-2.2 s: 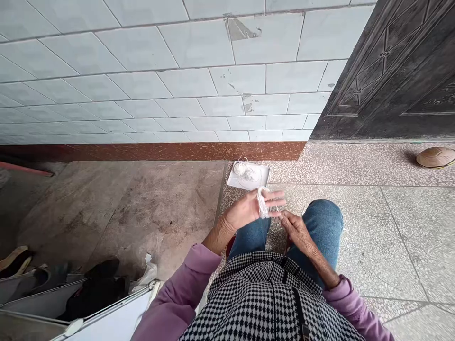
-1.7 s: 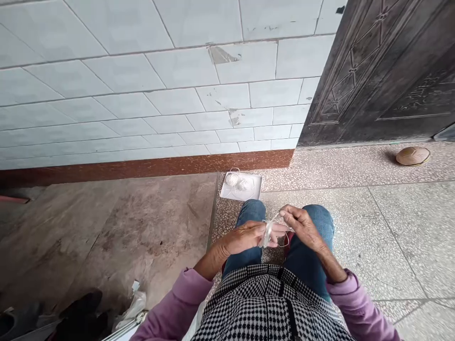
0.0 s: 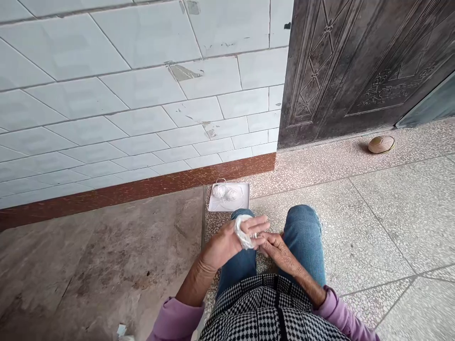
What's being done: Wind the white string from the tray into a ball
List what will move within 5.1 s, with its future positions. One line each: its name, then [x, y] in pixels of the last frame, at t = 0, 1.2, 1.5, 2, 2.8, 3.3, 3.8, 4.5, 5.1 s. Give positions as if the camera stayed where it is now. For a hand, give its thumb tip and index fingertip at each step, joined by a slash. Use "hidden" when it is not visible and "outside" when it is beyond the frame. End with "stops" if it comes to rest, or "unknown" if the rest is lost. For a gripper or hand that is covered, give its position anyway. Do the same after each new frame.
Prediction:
white string bundle: [243, 232] [222, 206] [229, 211] [252, 221] [254, 245] [232, 252] [239, 240] [234, 236] [252, 233]
left hand: [234, 222]/[257, 221] [202, 200]/[228, 201] [209, 203]/[235, 204] [254, 224]/[260, 236] [247, 239]/[260, 254] [218, 240]/[242, 249] [230, 225]/[252, 229] [218, 227]/[240, 239] [258, 239]/[265, 252]
right hand: [258, 238]/[257, 254] [259, 201]/[253, 188] [247, 203]/[237, 206] [261, 215]/[262, 224] [269, 224]/[271, 229] [312, 201]/[313, 211] [266, 213]/[257, 206] [253, 227]/[256, 236] [271, 217]/[276, 226]

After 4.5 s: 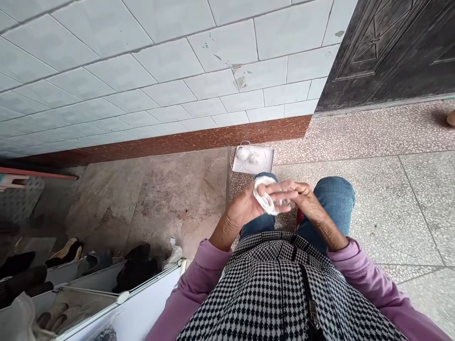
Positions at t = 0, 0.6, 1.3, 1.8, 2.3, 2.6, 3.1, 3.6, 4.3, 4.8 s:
white string bundle: [264, 195] [281, 196] [277, 196] [281, 184] [279, 214] [255, 184] [98, 160] [247, 172] [273, 204] [278, 179]
left hand: [252, 182]/[271, 199] [287, 202]/[291, 215] [285, 202]/[287, 214] [285, 189]/[288, 199] [277, 208]/[283, 224] [238, 169]/[261, 173] [59, 147]/[73, 150] [238, 154]/[247, 163] [270, 193]/[279, 209] [269, 181]/[270, 186]
right hand: [284, 190]/[283, 199] [307, 183]/[308, 194] [306, 202]/[303, 210] [274, 221]/[274, 230] [291, 200]/[292, 209] [310, 195]/[310, 204] unknown

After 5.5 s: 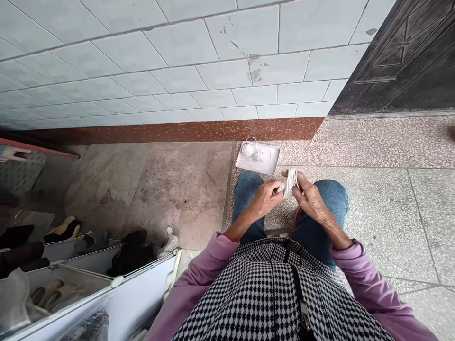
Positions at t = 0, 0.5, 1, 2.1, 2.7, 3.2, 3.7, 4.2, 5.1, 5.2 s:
white string bundle: [289, 183] [289, 193] [285, 195] [279, 196] [282, 197] [277, 191] [284, 204] [284, 203] [277, 197] [285, 210]
left hand: [282, 193]/[279, 197] [276, 193]/[283, 193] [284, 199]/[283, 190] [278, 201]/[276, 195] [285, 203]/[278, 198] [278, 195]/[273, 195] [285, 206]/[279, 205] [278, 206]/[279, 202] [279, 202]/[275, 199] [283, 212]/[279, 207]
right hand: [290, 189]/[282, 178] [280, 202]/[288, 199] [284, 202]/[283, 202] [278, 199]/[276, 198] [285, 198]/[281, 200] [278, 210]/[279, 218] [286, 196]/[287, 205] [286, 196]/[290, 205] [284, 203]/[286, 213] [289, 195]/[290, 205]

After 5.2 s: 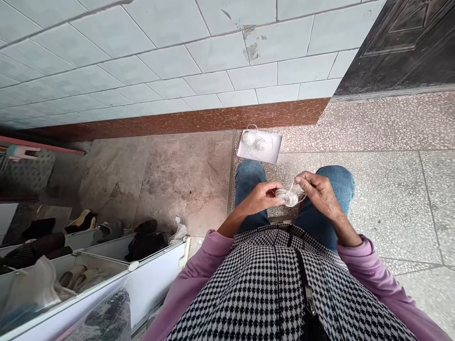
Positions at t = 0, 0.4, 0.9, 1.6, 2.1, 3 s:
white string bundle: [288, 197] [276, 185] [272, 179] [266, 195] [133, 159] [216, 154]
left hand: [286, 199]/[282, 194] [278, 190]/[274, 188] [274, 185]/[269, 181] [266, 182]/[269, 175] [137, 162]/[138, 159] [214, 159]/[215, 149]
right hand: [292, 182]/[293, 192] [278, 200]/[281, 209] [272, 205]/[277, 216] [282, 192]/[287, 199] [315, 163]/[315, 168] [281, 165]/[275, 159]

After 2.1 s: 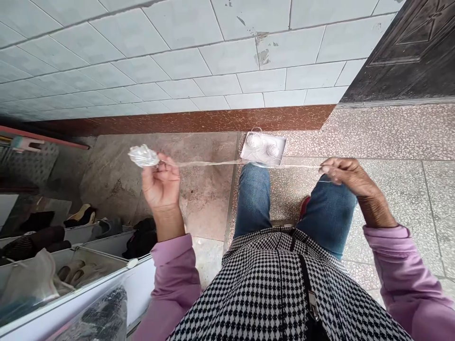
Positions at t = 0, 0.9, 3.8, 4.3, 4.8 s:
white string bundle: [144, 156] [222, 155] [199, 159] [280, 166] [287, 181]
left hand: [145, 160]/[146, 157] [220, 160]/[222, 150] [200, 162]/[196, 156] [284, 169]/[277, 167] [289, 184]/[281, 181]
right hand: [320, 167]/[319, 172] [287, 169]/[280, 162] unknown

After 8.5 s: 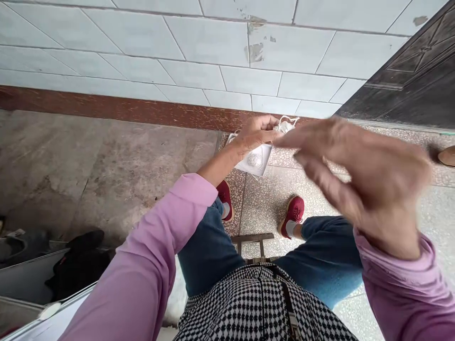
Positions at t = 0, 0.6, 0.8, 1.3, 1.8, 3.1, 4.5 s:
white string bundle: [285, 128] [302, 144] [299, 143] [285, 112] [261, 100] [292, 125] [283, 131]
left hand: [285, 135]/[285, 129] [303, 144]/[302, 142] [300, 143]/[296, 138] [287, 109]/[283, 109] [264, 97]/[260, 100] [297, 132]/[283, 125] [286, 137]/[283, 124]
right hand: [302, 157]/[281, 137] [299, 147]/[298, 153] [303, 146]/[304, 156] [306, 145]/[299, 150] [334, 145]/[335, 150] [286, 152]/[288, 165] [282, 161]/[288, 171]

